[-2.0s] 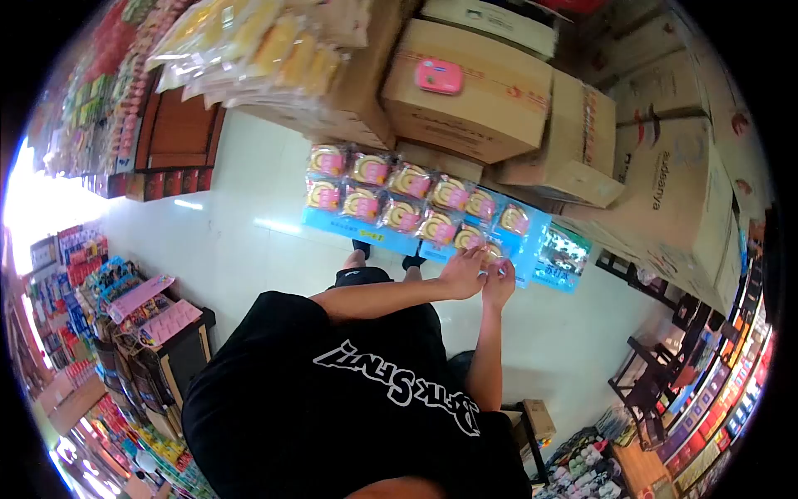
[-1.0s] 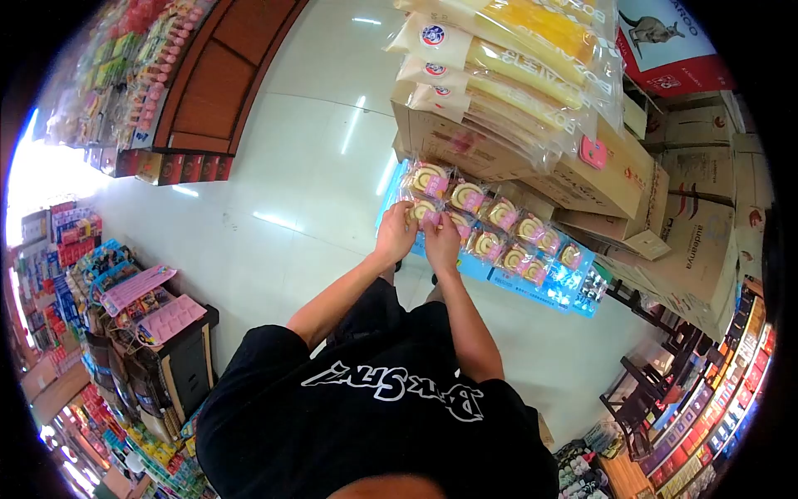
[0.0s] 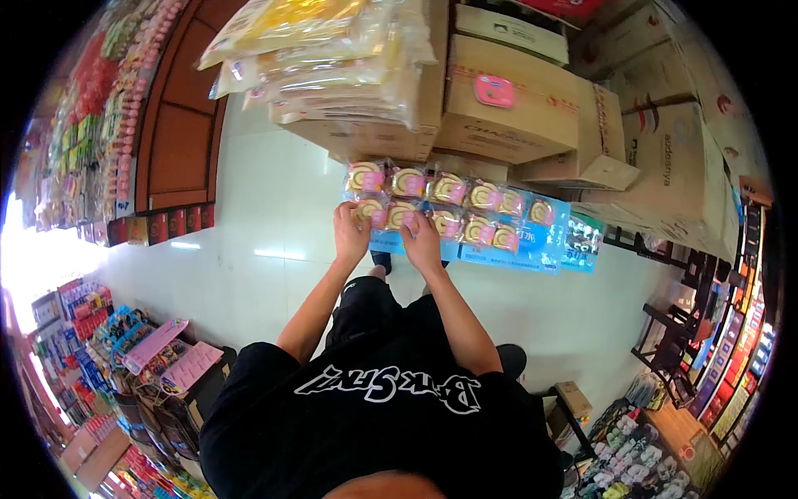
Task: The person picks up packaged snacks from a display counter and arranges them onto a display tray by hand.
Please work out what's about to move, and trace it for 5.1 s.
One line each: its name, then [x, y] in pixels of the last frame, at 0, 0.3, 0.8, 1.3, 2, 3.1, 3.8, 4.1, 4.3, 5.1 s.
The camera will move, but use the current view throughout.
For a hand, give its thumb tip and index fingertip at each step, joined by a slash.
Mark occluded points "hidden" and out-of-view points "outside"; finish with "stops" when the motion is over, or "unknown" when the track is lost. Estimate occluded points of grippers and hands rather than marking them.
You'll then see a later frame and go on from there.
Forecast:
wrapped swiss roll cake with pink label: [541, 212] [541, 212] [541, 212] [549, 221] [418, 188] [408, 181] stops
wrapped swiss roll cake with pink label: [505, 237] [505, 237] [505, 237] [505, 237] [505, 237] [506, 236] [505, 242] [513, 247] [480, 239] [408, 214]
left hand: [368, 218]/[357, 205] [413, 215]/[405, 200] [542, 235]/[534, 216] [546, 243]/[546, 226] [423, 215]/[415, 198] [508, 256]/[510, 240] [528, 263]/[517, 244] [528, 281]/[525, 254] [499, 278]/[494, 248] [419, 247]/[409, 219]
right hand: [404, 226]/[415, 212] [473, 233]/[479, 224] [547, 227]/[557, 223] [550, 229]/[553, 226] [434, 204]/[439, 196] [511, 236]/[519, 230] [521, 247]/[518, 247] [526, 256]/[524, 253] [496, 251]/[496, 245] [414, 224]/[418, 220]

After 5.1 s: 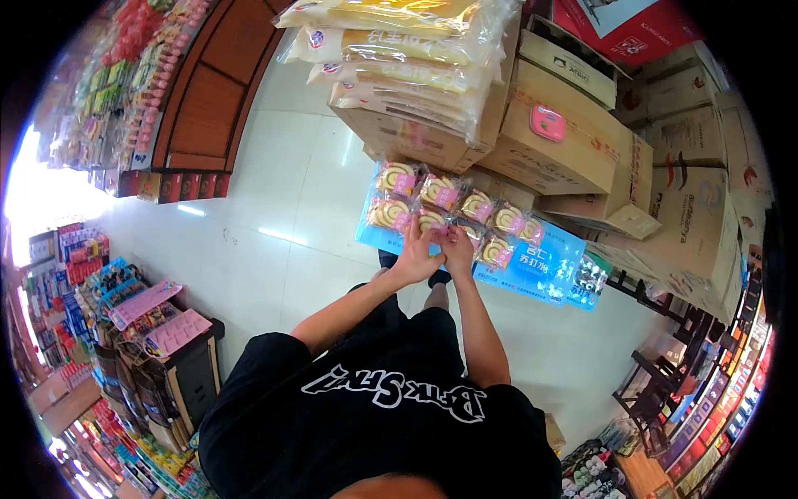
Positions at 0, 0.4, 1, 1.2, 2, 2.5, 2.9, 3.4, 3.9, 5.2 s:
wrapped swiss roll cake with pink label: [530, 231] [530, 231] [531, 229] [533, 232] [513, 219] [482, 202] [485, 204] [487, 207] [481, 217] hidden
left hand: [440, 258]/[435, 228] [473, 256]/[466, 230] [559, 253]/[546, 233] [554, 257]/[542, 236] [544, 259]/[531, 226] [511, 232]/[495, 206] [481, 254]/[466, 238] [449, 248]/[433, 246] [422, 265]/[411, 255] [173, 229]/[179, 230]
right hand: [439, 234]/[443, 231] [475, 241]/[482, 235] [549, 241]/[547, 239] [548, 243]/[547, 242] [523, 235]/[529, 227] [493, 212]/[495, 203] [491, 209]/[500, 202] [493, 217]/[505, 207] [434, 255]/[441, 246] [194, 199]/[200, 182]

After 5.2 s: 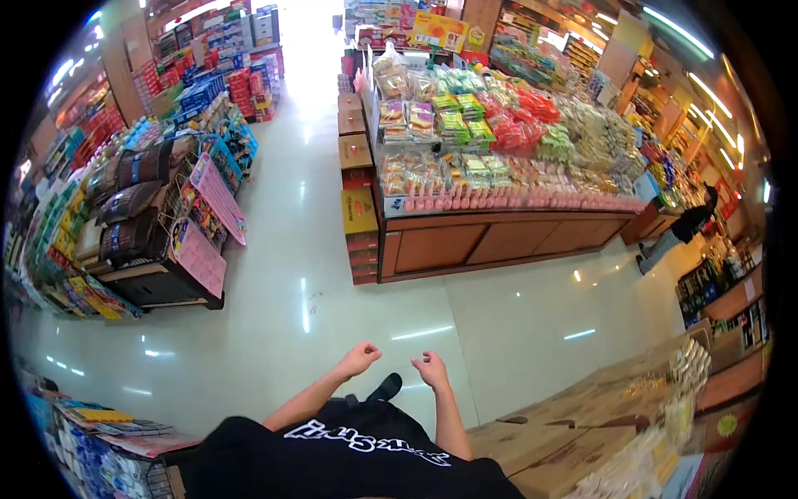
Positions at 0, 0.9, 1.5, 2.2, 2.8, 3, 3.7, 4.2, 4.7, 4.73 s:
wrapped swiss roll cake with pink label: hidden hidden [551, 187] [551, 187] [548, 184] [549, 185] [552, 155] [512, 164] [468, 246] [465, 254]
left hand: [381, 354]/[377, 352] [501, 262]/[496, 264] [527, 216]/[523, 219] [567, 173]/[563, 179] [557, 174]/[562, 181] [554, 176]/[558, 183] [558, 159]/[545, 156] [523, 170]/[509, 163] [486, 242]/[478, 256] [483, 249]/[475, 264]
right hand: [413, 360]/[426, 352] [521, 294]/[530, 297] [553, 232]/[559, 235] [571, 175]/[572, 175] [552, 184]/[550, 186] [553, 181]/[552, 184] [558, 154]/[557, 153] [520, 162]/[515, 157] [477, 236]/[462, 232] [474, 242]/[458, 239]

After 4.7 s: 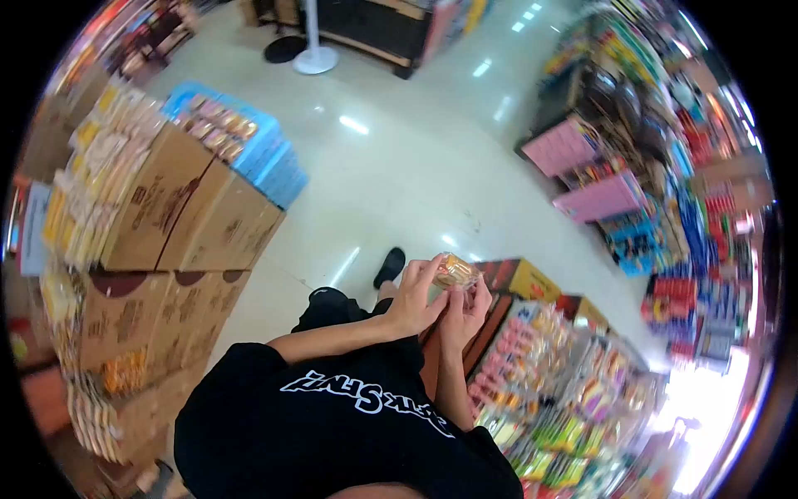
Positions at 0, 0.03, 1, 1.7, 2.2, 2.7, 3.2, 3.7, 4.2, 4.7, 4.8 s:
wrapped swiss roll cake with pink label: [455, 272] [449, 260] [377, 78] [271, 40] [206, 86] [204, 119] [205, 111] hidden hidden hidden hidden
left hand: [444, 292]/[440, 255] [440, 281]/[434, 244] [380, 88]/[356, 73] [271, 38]/[255, 42] [207, 76]/[201, 89] [204, 111]/[210, 121] [195, 82]/[198, 89] [278, 101]/[277, 112] [351, 152]/[347, 161] [208, 35]/[170, 21] [125, 84]/[77, 71]
right hand: [460, 288]/[478, 273] [455, 277]/[472, 262] [376, 71]/[382, 61] [268, 30]/[268, 25] [206, 74]/[201, 79] [199, 111]/[194, 118] [195, 111]/[193, 116] [227, 110]/[224, 115] [277, 163]/[273, 172] [286, 296]/[285, 308] [276, 319]/[273, 329]

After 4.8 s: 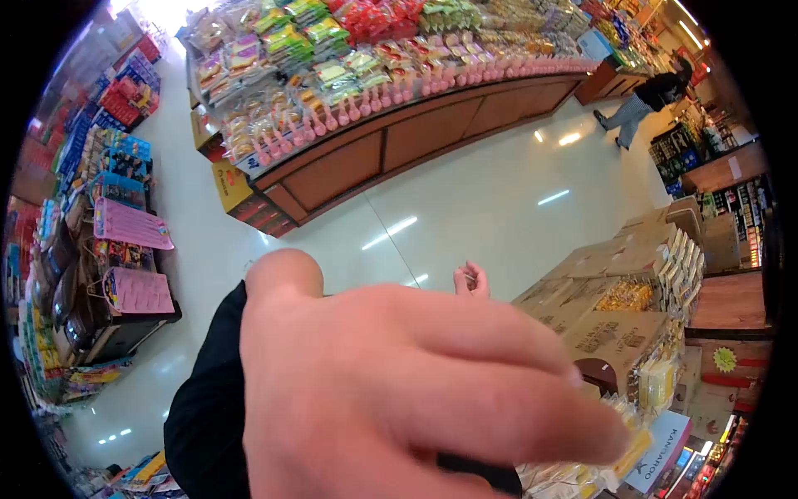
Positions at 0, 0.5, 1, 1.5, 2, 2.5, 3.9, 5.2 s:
wrapped swiss roll cake with pink label: hidden hidden [471, 58] [471, 58] [471, 58] [470, 58] [377, 75] [247, 381]
left hand: [474, 492]/outside [497, 126]/[511, 39] [473, 105]/[469, 102] [464, 67]/[453, 66] [479, 37]/[463, 42] [466, 58]/[467, 63] [397, 76]/[363, 85] [252, 367]/[259, 403]
right hand: [458, 271]/[465, 265] [497, 230]/[503, 229] [506, 116]/[512, 118] [490, 78]/[499, 78] [491, 38]/[492, 39] [475, 45]/[475, 49] [386, 73]/[375, 61] [247, 386]/[229, 388]

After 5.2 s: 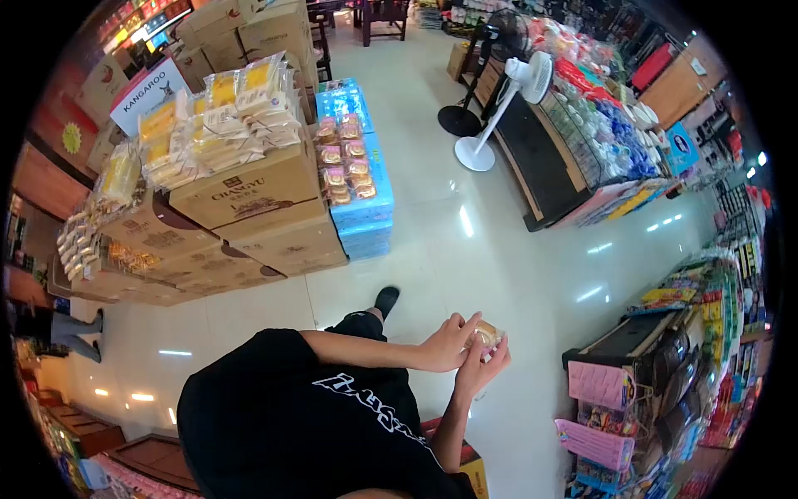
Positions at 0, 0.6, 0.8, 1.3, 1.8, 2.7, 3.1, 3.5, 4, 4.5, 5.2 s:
wrapped swiss roll cake with pink label: [484, 337] [504, 187] [477, 149] [389, 119] [340, 124] [329, 143] [327, 142] [324, 136] [316, 132] [316, 132] hidden
left hand: [472, 352]/[478, 314] [494, 181]/[488, 157] [467, 143]/[455, 123] [389, 103]/[363, 105] [341, 95]/[334, 103] [332, 120]/[320, 132] [340, 109]/[327, 122] [360, 116]/[348, 131] [388, 170]/[375, 185] [446, 303]/[440, 313] [343, 386]/[341, 390]
right hand: [481, 338]/[504, 334] [497, 168]/[510, 164] [469, 132]/[480, 125] [383, 95]/[383, 88] [337, 102]/[329, 96] [323, 115]/[314, 112] [325, 116]/[315, 112] [324, 111]/[315, 102] [364, 145]/[352, 137] [403, 252]/[378, 252] [332, 349]/[312, 354]

